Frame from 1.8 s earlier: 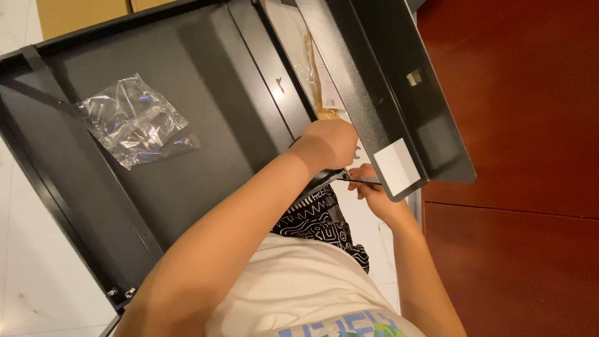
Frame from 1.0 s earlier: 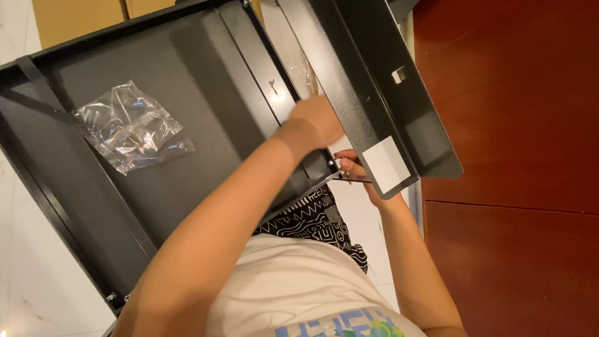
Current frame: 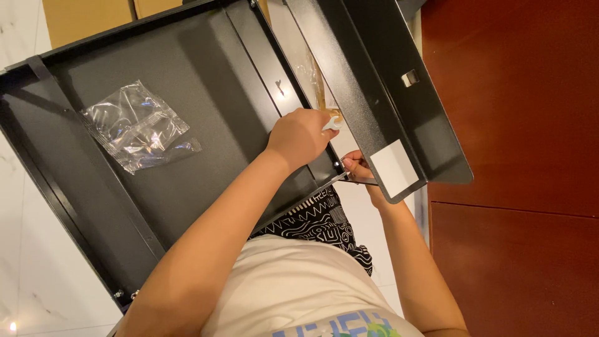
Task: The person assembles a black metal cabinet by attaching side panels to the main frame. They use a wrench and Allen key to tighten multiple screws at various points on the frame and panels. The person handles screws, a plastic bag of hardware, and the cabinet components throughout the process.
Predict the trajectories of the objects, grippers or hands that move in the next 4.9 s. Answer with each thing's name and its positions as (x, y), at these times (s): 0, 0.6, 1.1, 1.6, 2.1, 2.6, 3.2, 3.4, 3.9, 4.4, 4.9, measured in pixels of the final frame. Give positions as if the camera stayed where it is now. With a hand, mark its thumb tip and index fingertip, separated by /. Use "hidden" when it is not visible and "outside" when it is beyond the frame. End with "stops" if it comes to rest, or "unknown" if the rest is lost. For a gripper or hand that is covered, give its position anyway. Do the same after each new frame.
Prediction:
small silver wrench: (330, 124) (334, 125) (329, 143) (325, 162) hidden hidden (335, 169) hidden hidden hidden (335, 163)
left hand: (334, 132)/(322, 132) (335, 131)/(326, 132) (338, 136)/(334, 133) (315, 160)/(317, 162) (375, 153)/(384, 136) (349, 160)/(352, 159) (349, 160)/(344, 155) (333, 145)/(334, 140) (341, 157)/(336, 153) (359, 167)/(371, 162) (336, 162)/(337, 150)
right hand: (346, 161)/(345, 161) (345, 161)/(344, 163) (347, 158)/(349, 153) (341, 161)/(344, 158) (350, 157)/(353, 152) (354, 158)/(356, 154) (350, 158)/(354, 155) (340, 162)/(346, 159) (344, 160)/(350, 159) (347, 162)/(350, 161) (346, 162)/(348, 166)

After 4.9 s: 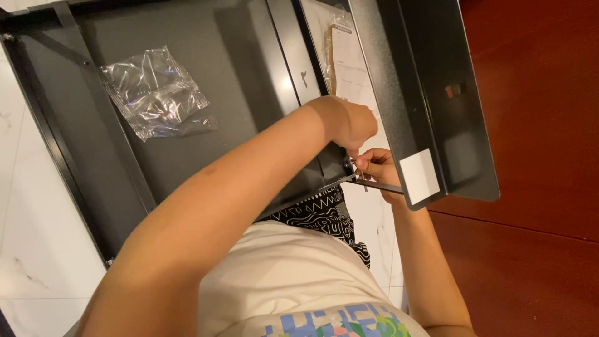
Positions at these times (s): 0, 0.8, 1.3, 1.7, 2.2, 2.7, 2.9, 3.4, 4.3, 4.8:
silver Allen key: (362, 178) (363, 175) (354, 175) (356, 174) (348, 181) (349, 171) (350, 172) hidden hidden hidden
left hand: (352, 157)/(353, 145) (349, 148)/(346, 144) (352, 158)/(350, 150) (356, 158)/(354, 141) (345, 153)/(341, 144) (348, 151)/(344, 140) (349, 150)/(343, 139) (349, 153)/(355, 139) (350, 157)/(345, 142) (351, 144)/(355, 142)
right hand: (359, 159)/(360, 164) (361, 161)/(357, 160) (356, 172)/(357, 172) (361, 171)/(360, 169) (353, 170)/(355, 164) (344, 164)/(349, 158) (346, 165)/(350, 158) (379, 152)/(381, 143) (350, 170)/(352, 163) (353, 173)/(355, 165)

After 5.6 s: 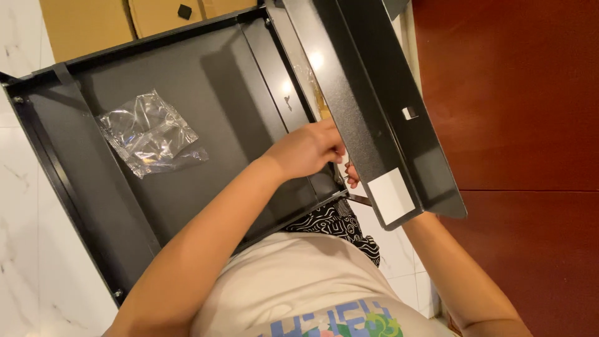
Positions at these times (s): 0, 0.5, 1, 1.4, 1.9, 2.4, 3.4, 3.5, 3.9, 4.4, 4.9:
small silver wrench: (337, 169) (342, 166) hidden hidden hidden (345, 179) (341, 176) stops
silver Allen key: (346, 176) (343, 165) (340, 155) (337, 147) hidden hidden (349, 176) (350, 177) (358, 176) (358, 173) (354, 172)
left hand: (339, 158)/(339, 153) (330, 162)/(336, 160) (347, 183)/(348, 188) (348, 180)/(356, 183) (356, 181)/(360, 184) (359, 175)/(367, 179) (350, 165)/(341, 164) (350, 165)/(339, 164) stops
right hand: (349, 167)/(350, 159) (345, 168)/(350, 172) (357, 168)/(359, 168) (356, 165)/(358, 164) (356, 164)/(357, 161) (355, 166)/(354, 161) (354, 166)/(349, 164) (354, 168)/(353, 169) (367, 176)/(357, 172) (351, 177)/(353, 173) (356, 171)/(359, 175)

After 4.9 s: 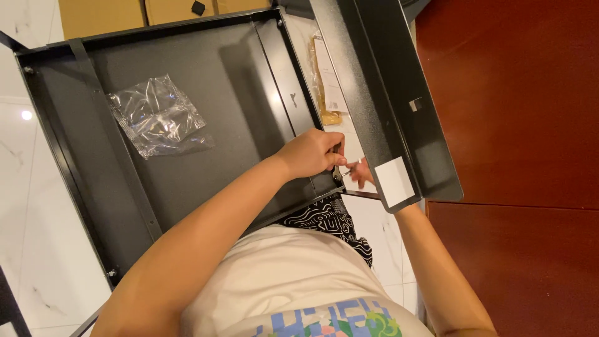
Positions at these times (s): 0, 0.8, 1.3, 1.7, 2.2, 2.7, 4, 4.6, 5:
silver Allen key: (349, 171) (348, 172) (347, 160) (343, 169) (342, 174) (340, 176) hidden (343, 182) (345, 186)
right hand: (351, 170)/(354, 175) (353, 171)/(352, 166) (344, 154)/(351, 165) (342, 156)/(346, 164) (352, 170)/(345, 169) (342, 170)/(334, 152) (352, 163)/(337, 162) (343, 175)/(335, 164) (341, 176)/(337, 170)

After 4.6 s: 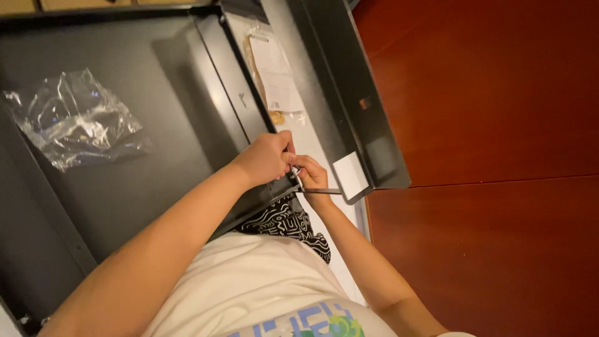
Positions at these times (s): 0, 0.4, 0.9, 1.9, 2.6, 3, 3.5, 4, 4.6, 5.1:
small silver wrench: (290, 172) hidden hidden hidden (296, 170) (279, 132) (234, 65) (229, 8) hidden hidden
silver Allen key: (299, 178) (301, 182) (302, 181) (298, 175) (302, 171) hidden hidden hidden (253, 21) (253, 19)
left hand: (292, 155)/(289, 157) (297, 165)/(294, 160) (291, 169)/(298, 161) (295, 164)/(292, 155) (304, 156)/(297, 152) (278, 117)/(274, 118) (228, 49)/(226, 55) outside outside outside
right hand: (298, 171)/(290, 162) (297, 172)/(292, 167) (298, 168)/(296, 169) (302, 170)/(292, 161) (309, 163)/(302, 176) (293, 157)/(285, 163) (306, 82)/(297, 85) (270, 17)/(264, 24) (263, 11)/(260, 20) (257, 10)/(254, 18)

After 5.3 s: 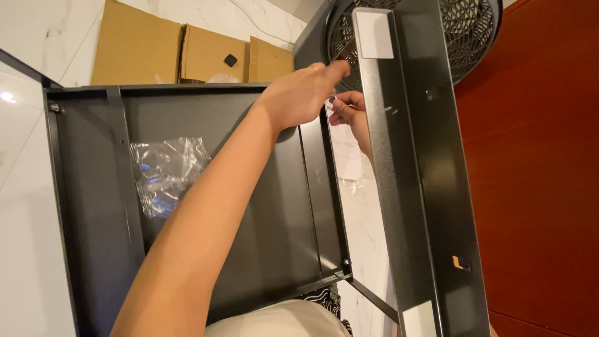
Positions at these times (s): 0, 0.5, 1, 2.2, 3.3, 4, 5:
left hand: (326, 91)/(342, 71) (318, 93)/(333, 83) (314, 90)/(333, 74) (320, 80)/(326, 72) (323, 85)/(337, 59) (335, 87)/(350, 73) (323, 86)/(339, 71)

